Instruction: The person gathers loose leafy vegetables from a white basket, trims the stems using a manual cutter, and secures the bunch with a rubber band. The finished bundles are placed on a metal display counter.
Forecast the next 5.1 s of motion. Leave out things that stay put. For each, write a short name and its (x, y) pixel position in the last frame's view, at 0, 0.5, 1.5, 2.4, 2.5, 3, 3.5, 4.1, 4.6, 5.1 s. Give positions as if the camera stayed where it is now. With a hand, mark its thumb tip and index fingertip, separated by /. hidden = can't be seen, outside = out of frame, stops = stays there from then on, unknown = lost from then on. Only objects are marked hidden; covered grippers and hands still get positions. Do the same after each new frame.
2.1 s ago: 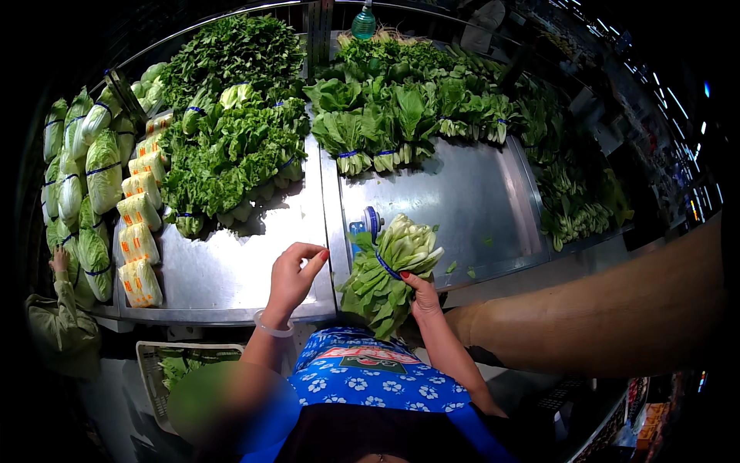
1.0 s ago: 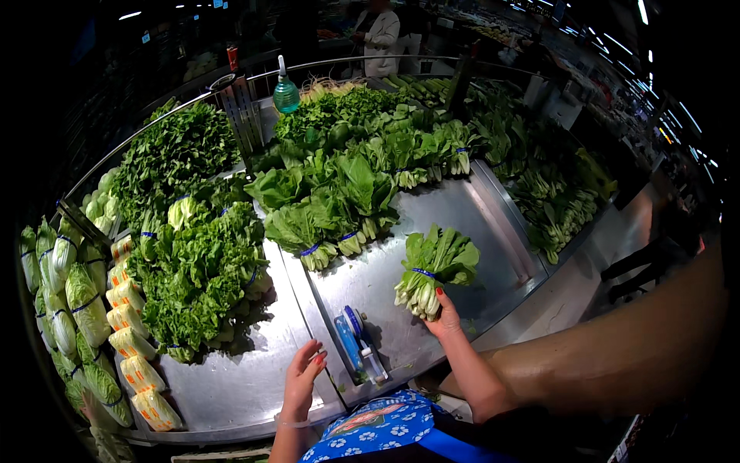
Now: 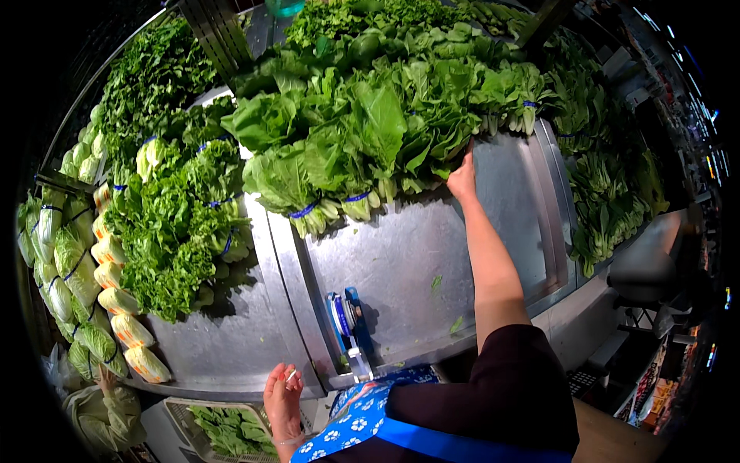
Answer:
left hand: (280, 373)/(281, 365) (281, 376)/(283, 367) (291, 424)/(288, 413) outside outside outside outside (262, 461)/(260, 457) (256, 429)/(268, 431) (245, 434)/(265, 426)
right hand: (436, 165)/(473, 137) (439, 292)/(439, 287) (464, 341)/(457, 344) (289, 427)/(282, 422) (275, 426)/(268, 422) (289, 432)/(283, 431) (287, 434)/(287, 434) (275, 426)/(266, 418) (229, 435)/(227, 436) (235, 436)/(233, 435)

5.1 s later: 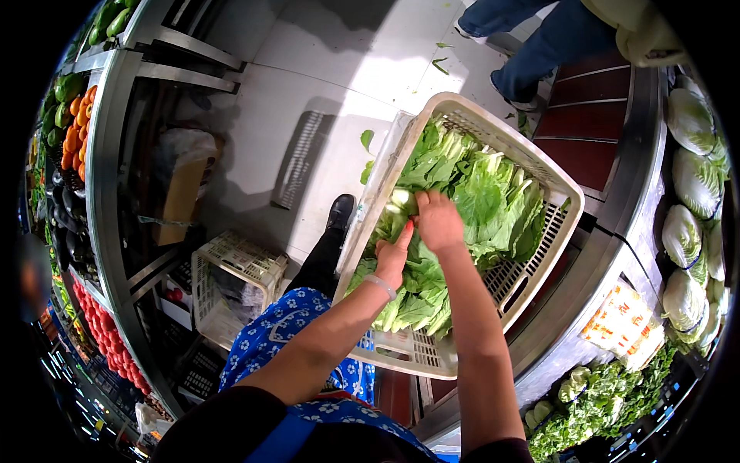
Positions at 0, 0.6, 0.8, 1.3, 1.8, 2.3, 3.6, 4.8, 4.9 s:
bunch of white-stemmed leafy greens: (419, 236) (413, 239) (412, 249) (408, 251) (407, 254) (406, 255) (405, 260) stops
left hand: (409, 224)/(390, 239) (401, 226)/(388, 237) (392, 235)/(393, 240) (390, 240)/(390, 240) (385, 248)/(386, 250) (383, 250)/(388, 247) (383, 252)/(388, 245) (382, 259)/(388, 247) (382, 259)/(389, 247)
right hand: (423, 213)/(423, 197) (413, 216)/(411, 200) (399, 237)/(401, 219) (400, 223)/(394, 206) (395, 231)/(396, 221) (398, 224)/(411, 208) (395, 224)/(405, 205) (393, 230)/(398, 216) (389, 235)/(396, 218)

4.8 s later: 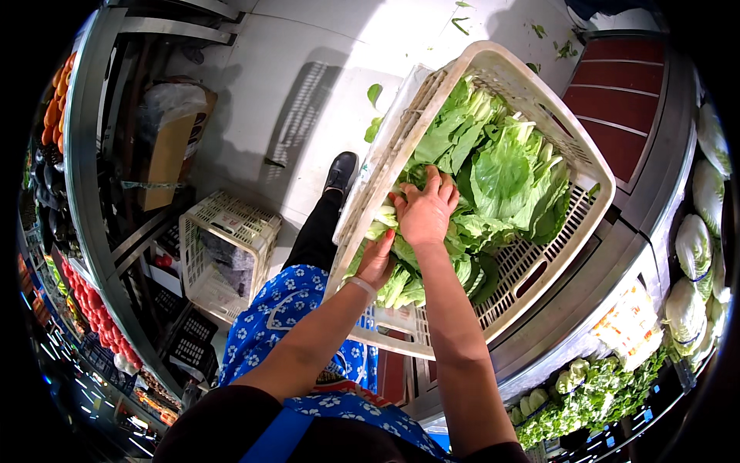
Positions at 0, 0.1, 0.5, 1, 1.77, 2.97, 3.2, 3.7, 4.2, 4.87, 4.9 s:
bunch of white-stemmed leafy greens: (416, 231) (416, 232) (413, 234) (416, 236) (414, 237) (457, 279) (479, 328) outside outside outside outside
left hand: (390, 230)/(397, 215) (390, 230)/(397, 215) (392, 232)/(396, 218) (393, 235)/(401, 221) (402, 244)/(403, 225) (454, 320)/(461, 266) (459, 372)/(493, 329) outside outside outside outside
right hand: (405, 196)/(411, 181) (400, 201)/(409, 183) (402, 193)/(422, 168) (400, 200)/(418, 184) (398, 206)/(419, 179) (507, 319)/(476, 263) (515, 406)/(500, 326) outside unknown

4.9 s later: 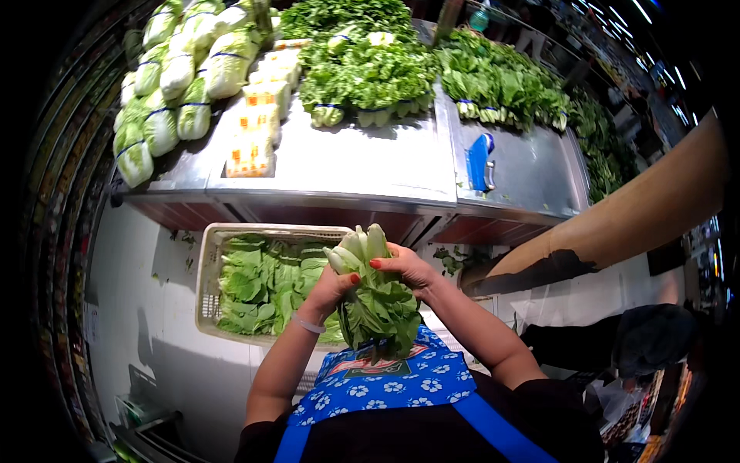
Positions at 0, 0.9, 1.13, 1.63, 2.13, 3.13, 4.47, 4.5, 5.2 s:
bunch of white-stemmed leafy greens: (375, 287) (443, 246) (444, 256) (444, 244) (471, 187) (544, 147) (538, 166) (537, 165) (518, 148)
left hand: (361, 275)/(365, 243) (444, 226)/(433, 226) (447, 233)/(434, 231) (451, 227)/(441, 223) (477, 197)/(461, 164) (554, 150)/(540, 122) (542, 159)/(534, 154) (540, 159)/(532, 154) (519, 159)/(512, 140)
right hand: (373, 261)/(365, 244) (434, 229)/(431, 227) (437, 235)/(431, 237) (440, 240)/(435, 229) (472, 204)/(475, 159) (551, 147)/(550, 122) (552, 145)/(534, 148) (553, 144)/(532, 148) (527, 143)/(521, 131)

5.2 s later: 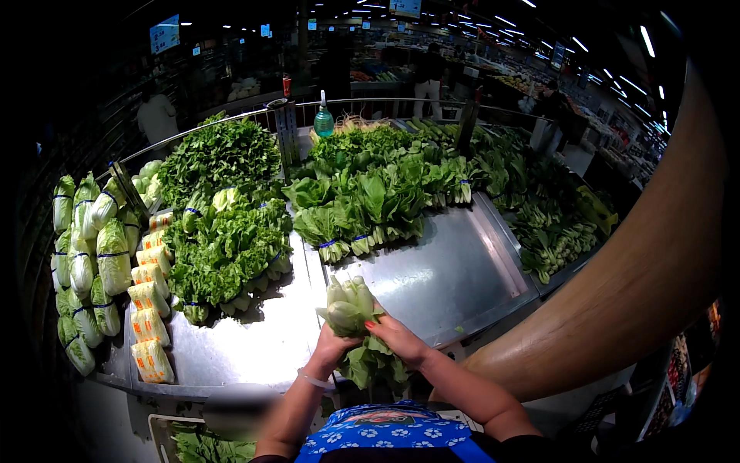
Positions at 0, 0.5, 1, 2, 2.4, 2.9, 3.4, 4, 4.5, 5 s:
bunch of white-stemmed leafy greens: (361, 326) (341, 340) (292, 362) (321, 334) (356, 329) (351, 334) (355, 328) (370, 411) stops
torn green leaf: hidden (390, 316) (425, 386) hidden hidden hidden hidden hidden hidden hidden
strip of blue binding tape: hidden hidden hidden (382, 350) (378, 345) (369, 326) (368, 326) (382, 403) stops
left hand: (365, 341)/(357, 309) (336, 353)/(336, 312) (280, 369)/(283, 351) (323, 344)/(312, 309) (359, 324)/(357, 309) (359, 328)/(354, 311) (356, 325)/(355, 311) (374, 409)/(374, 400) (375, 411)/(375, 405) (378, 416)/(375, 403)
right hand: (365, 323)/(362, 296) (405, 291)/(388, 286) (411, 380)/(407, 366) (401, 370)/(407, 374) (386, 352)/(392, 355) (360, 303)/(366, 304) (376, 301)/(376, 302) (398, 389)/(394, 394) (370, 369)/(372, 369) (381, 363)/(381, 364)

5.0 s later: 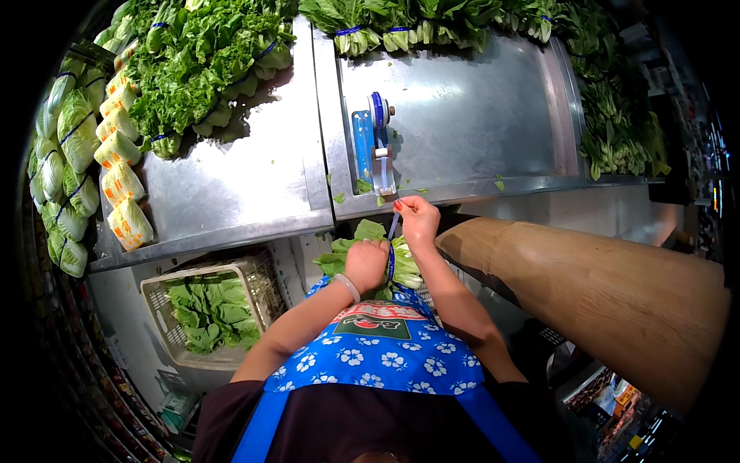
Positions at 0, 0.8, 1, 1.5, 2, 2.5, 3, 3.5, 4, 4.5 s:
bunch of white-stemmed leafy greens: (376, 262) (394, 239) (397, 238) (388, 235) (365, 164) (403, 141) (519, 88) (505, 31) (498, 31) hidden
strip of blue binding tape: (391, 252) (405, 226) (405, 223) (390, 211) (348, 150) (409, 165) (501, 102) hidden hidden hidden
left hand: (381, 269)/(381, 252) (404, 245)/(403, 222) (405, 243)/(407, 222) (393, 229)/(406, 213) (348, 176)/(364, 129) (364, 155)/(413, 148) (329, 160)/(331, 119) (335, 175)/(325, 152) (325, 196)/(318, 178) (286, 339)/(281, 333)
right hand: (398, 203)/(398, 204) (418, 255)/(413, 247) (420, 252)/(417, 245) (439, 238)/(414, 227) (452, 226)/(447, 221) (438, 173)/(401, 160) (513, 115)/(511, 109) (488, 56)/(502, 50) (520, 74)/(519, 73) (251, 206)/(257, 207)

